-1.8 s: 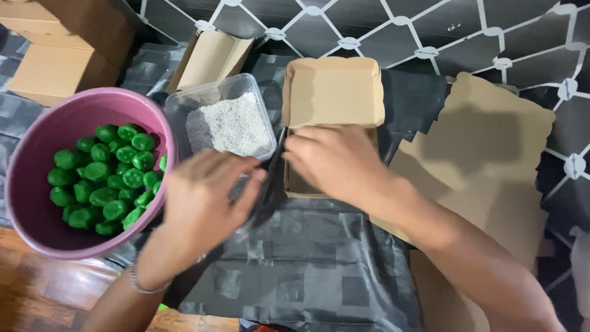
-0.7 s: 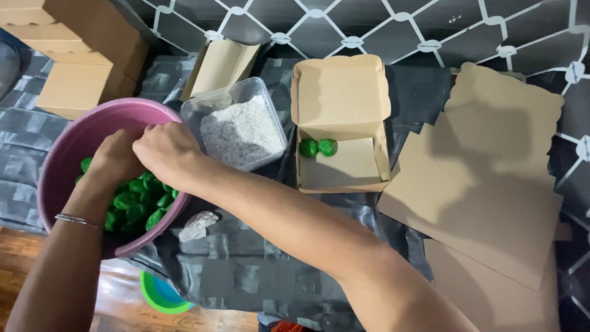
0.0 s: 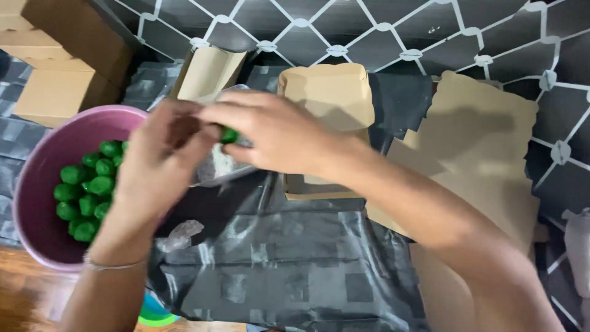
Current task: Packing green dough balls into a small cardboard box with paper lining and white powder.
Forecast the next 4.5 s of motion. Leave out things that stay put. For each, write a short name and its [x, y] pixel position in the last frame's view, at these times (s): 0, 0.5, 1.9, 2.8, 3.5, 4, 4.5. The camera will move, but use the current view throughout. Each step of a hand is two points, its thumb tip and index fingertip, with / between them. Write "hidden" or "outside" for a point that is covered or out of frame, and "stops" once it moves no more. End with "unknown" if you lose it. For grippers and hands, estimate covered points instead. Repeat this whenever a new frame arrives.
green dough ball: [228, 135] [331, 155] [322, 149] [329, 155] [333, 153] stops
left hand: [215, 132]/[209, 120] [306, 153]/[308, 141] [317, 169]/[311, 162] [302, 185]/[306, 168] [156, 160]/[153, 145] [129, 204]/[127, 180] [136, 204]/[132, 185]
right hand: [226, 152]/[198, 120] [332, 159]/[333, 155] [324, 157]/[331, 146] [337, 158]/[333, 147] [196, 202]/[179, 203] [139, 184]/[137, 182] [143, 185]/[142, 184]

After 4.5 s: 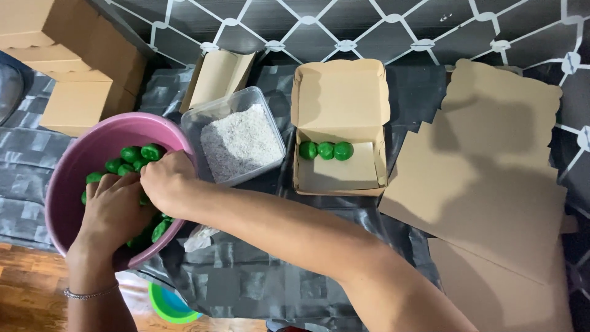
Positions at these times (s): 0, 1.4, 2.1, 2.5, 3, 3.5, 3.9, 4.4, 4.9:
green dough ball: hidden [358, 156] [357, 155] [357, 154] [357, 151] [358, 147] [358, 144] stops
left hand: [155, 203]/[150, 186] [330, 167]/[332, 154] [324, 170]/[330, 158] [322, 170]/[329, 161] [318, 155]/[327, 146] [321, 138]/[324, 142] [320, 135]/[319, 138] [302, 182]/[297, 187] [191, 148]/[192, 153]
right hand: [160, 185]/[159, 184] [358, 164]/[364, 154] [365, 150]/[364, 149] [365, 148]/[362, 149] [358, 142]/[359, 138] [359, 131]/[357, 129] [359, 129]/[356, 127] [372, 166]/[363, 174] [273, 181]/[263, 178]

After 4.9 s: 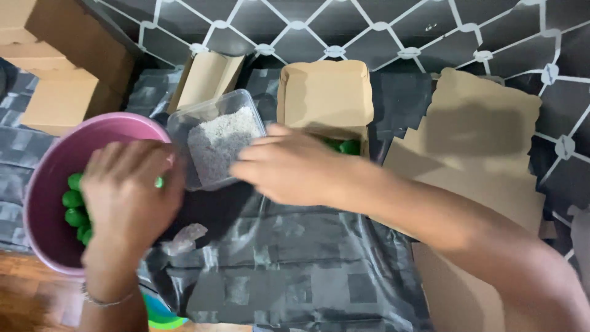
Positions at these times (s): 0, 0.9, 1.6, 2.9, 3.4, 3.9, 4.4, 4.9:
left hand: [174, 152]/[174, 157] [139, 197]/[140, 186] [198, 198]/[173, 136] [289, 186]/[286, 175] [285, 187]/[287, 174] [186, 187]/[182, 174] [124, 231]/[110, 233] [132, 236]/[121, 224]
right hand: [258, 186]/[247, 183] [158, 194]/[158, 193] [216, 191]/[209, 194] [302, 167]/[292, 157] [305, 168]/[308, 166] [203, 184]/[192, 182] [142, 214]/[138, 223] [145, 220]/[145, 224]

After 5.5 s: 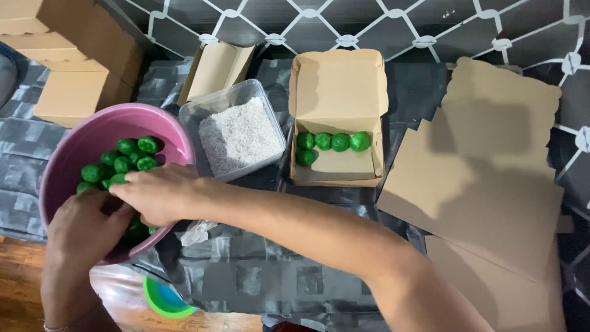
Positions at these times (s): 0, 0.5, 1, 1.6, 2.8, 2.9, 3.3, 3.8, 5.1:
green dough ball: hidden [269, 153] [326, 160] stops
left hand: [132, 202]/[119, 210] [210, 178]/[203, 166] [299, 184]/[300, 175] [296, 180]/[297, 177] [148, 153]/[142, 135] [120, 162]/[118, 143] [126, 186]/[115, 169] [127, 186]/[115, 180] [311, 187]/[322, 173]
right hand: [146, 210]/[122, 196] [280, 162]/[249, 150] [330, 170]/[317, 155] [327, 169]/[322, 149] [180, 167]/[158, 165] [152, 156]/[144, 161] [167, 178]/[159, 189] [155, 180]/[136, 183] [348, 167]/[347, 152]

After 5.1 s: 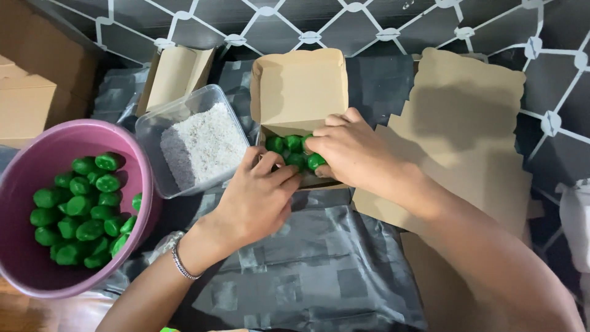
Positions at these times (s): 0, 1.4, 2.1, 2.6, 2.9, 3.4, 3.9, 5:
green dough ball: hidden hidden hidden hidden hidden [265, 146] [333, 154] [335, 163]
left hand: [283, 196]/[292, 181] [286, 190]/[291, 180] [117, 214]/[108, 211] [129, 218]/[125, 217] [126, 212]/[118, 204] [197, 181]/[192, 173] [324, 200]/[312, 176] [314, 187]/[311, 180]
right hand: [320, 171]/[318, 156] [316, 165]/[315, 157] [115, 192]/[112, 211] [134, 203]/[141, 204] [115, 192]/[110, 196] [263, 155]/[251, 144] [338, 161]/[335, 160] [339, 156]/[330, 148]

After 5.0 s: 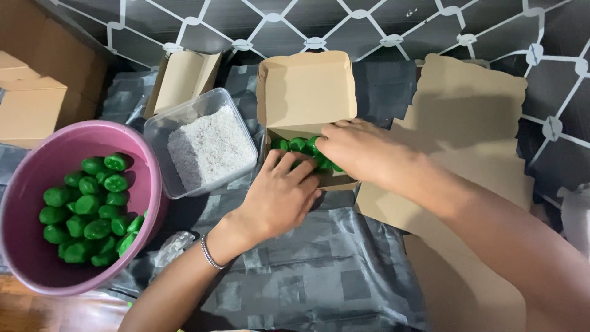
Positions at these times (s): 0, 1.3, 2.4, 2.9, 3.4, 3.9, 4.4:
clear tub of white powder: [200, 143] [200, 143] [216, 138] stops
pinch of white powder: hidden hidden hidden hidden hidden [233, 144] [288, 169]
left hand: [317, 189]/[314, 181] [279, 215]/[275, 203] [307, 224]/[305, 203] [308, 225]/[305, 204] [306, 222]/[302, 207] [305, 227]/[303, 209] [313, 227]/[306, 219]
right hand: [343, 159]/[333, 151] [285, 143]/[280, 148] [244, 130]/[246, 142] [254, 128]/[247, 139] [265, 129]/[243, 136] [233, 139]/[233, 146] [285, 169]/[281, 167]

